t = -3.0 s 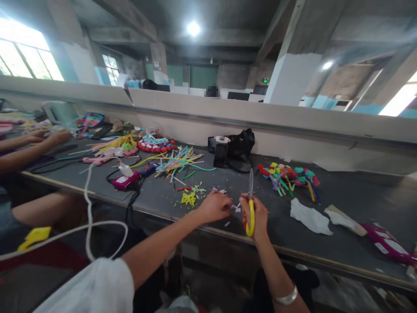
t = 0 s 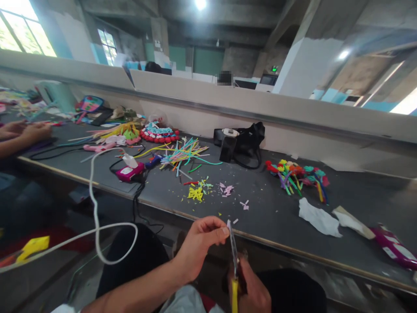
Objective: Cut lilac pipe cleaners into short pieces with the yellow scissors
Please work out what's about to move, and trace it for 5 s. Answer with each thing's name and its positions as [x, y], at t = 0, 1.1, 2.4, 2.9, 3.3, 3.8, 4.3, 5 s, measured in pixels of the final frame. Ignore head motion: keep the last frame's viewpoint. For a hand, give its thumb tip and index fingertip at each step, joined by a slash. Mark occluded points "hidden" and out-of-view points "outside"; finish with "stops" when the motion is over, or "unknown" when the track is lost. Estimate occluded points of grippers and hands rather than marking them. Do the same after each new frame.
yellow and red handled scissors: [235, 275] [261, 199] [259, 203] stops
short lilac pipe cleaner piece: [229, 224] [220, 158] hidden hidden hidden hidden hidden hidden
left hand: [230, 229]/[228, 235] [221, 161]/[219, 162] [222, 144]/[219, 147] stops
right hand: [235, 268]/[234, 255] [265, 202]/[263, 197] [229, 158]/[232, 150] [228, 159]/[234, 150] [228, 159]/[234, 150] stops

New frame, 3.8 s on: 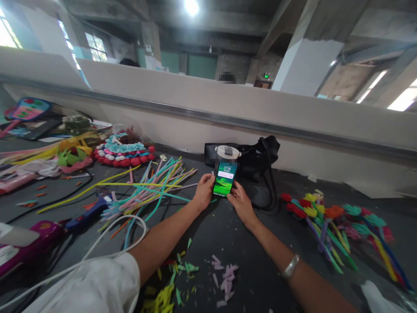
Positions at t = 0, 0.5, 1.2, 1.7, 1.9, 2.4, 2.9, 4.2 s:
short lilac pipe cleaner piece: hidden hidden hidden hidden hidden [225, 267] [230, 307] outside
left hand: [217, 176]/[213, 178] [216, 176]/[213, 178] [217, 176]/[213, 178] [205, 169]/[200, 172] [208, 168]/[203, 171] [225, 286]/[220, 284] outside unknown
right hand: [228, 193]/[232, 180] [228, 194]/[231, 180] [227, 194]/[231, 181] [243, 200]/[244, 187] [250, 242]/[246, 217] outside outside outside

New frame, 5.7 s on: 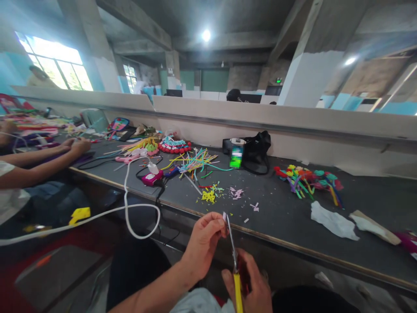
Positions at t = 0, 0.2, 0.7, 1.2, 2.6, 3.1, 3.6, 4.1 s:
yellow and red handled scissors: [236, 270] [236, 270] [236, 271] [236, 271] [237, 259] stops
short lilac pipe cleaner piece: [224, 216] [226, 218] [227, 218] [230, 218] [232, 224] [231, 223] [229, 222] [228, 222]
left hand: [225, 223]/[224, 229] [226, 225]/[226, 230] [228, 224]/[227, 229] [230, 224]/[229, 228] [233, 229]/[231, 234] [231, 229]/[230, 232] [230, 228]/[228, 232] [228, 227]/[226, 232]
right hand: [228, 268]/[234, 253] [228, 270]/[234, 253] [229, 271]/[234, 255] [229, 270]/[234, 254] [232, 261]/[231, 246] [232, 264]/[229, 246] stops

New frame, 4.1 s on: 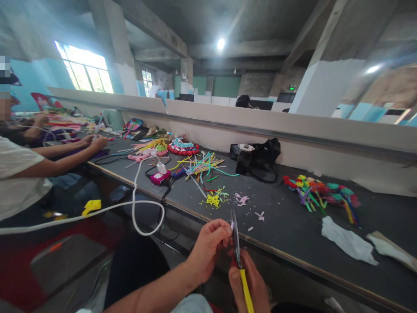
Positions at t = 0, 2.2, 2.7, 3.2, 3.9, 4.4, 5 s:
yellow and red handled scissors: [240, 266] hidden [265, 251] [270, 251] [247, 264] [242, 261] [242, 261]
short lilac pipe cleaner piece: [232, 226] [238, 224] [239, 238] [241, 252] [235, 224] [238, 225] [239, 225]
left hand: [232, 232]/[229, 237] [238, 231]/[237, 235] [240, 247]/[239, 253] [241, 252]/[242, 255] [235, 229]/[233, 233] [240, 229]/[236, 234] [241, 228]/[237, 234]

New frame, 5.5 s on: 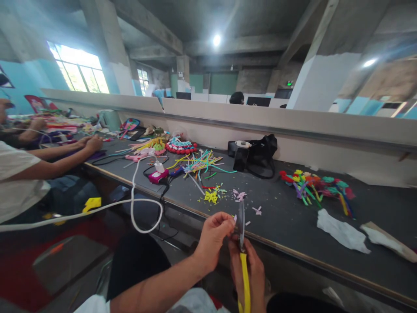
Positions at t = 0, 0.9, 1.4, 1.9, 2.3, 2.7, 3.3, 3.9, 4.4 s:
yellow and red handled scissors: [254, 241] [278, 222] [289, 223] [290, 223] [290, 223] [285, 226] [262, 237] [243, 250] [238, 256]
short lilac pipe cleaner piece: [248, 223] [248, 223] [248, 223] [248, 223] [248, 221] [249, 219] [241, 219] [230, 219] [233, 222]
left hand: [236, 222]/[233, 227] [212, 202]/[213, 204] [229, 191]/[228, 192] [239, 195]/[240, 196] [247, 224]/[245, 221] [244, 223]/[244, 223] [240, 240]/[238, 242] [231, 226]/[228, 227] [237, 228]/[231, 230]

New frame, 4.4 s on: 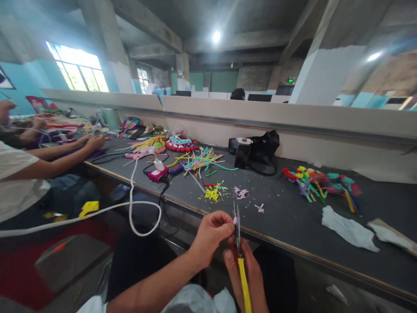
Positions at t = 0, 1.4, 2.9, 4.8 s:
yellow and red handled scissors: [240, 255] [240, 254] hidden [252, 249]

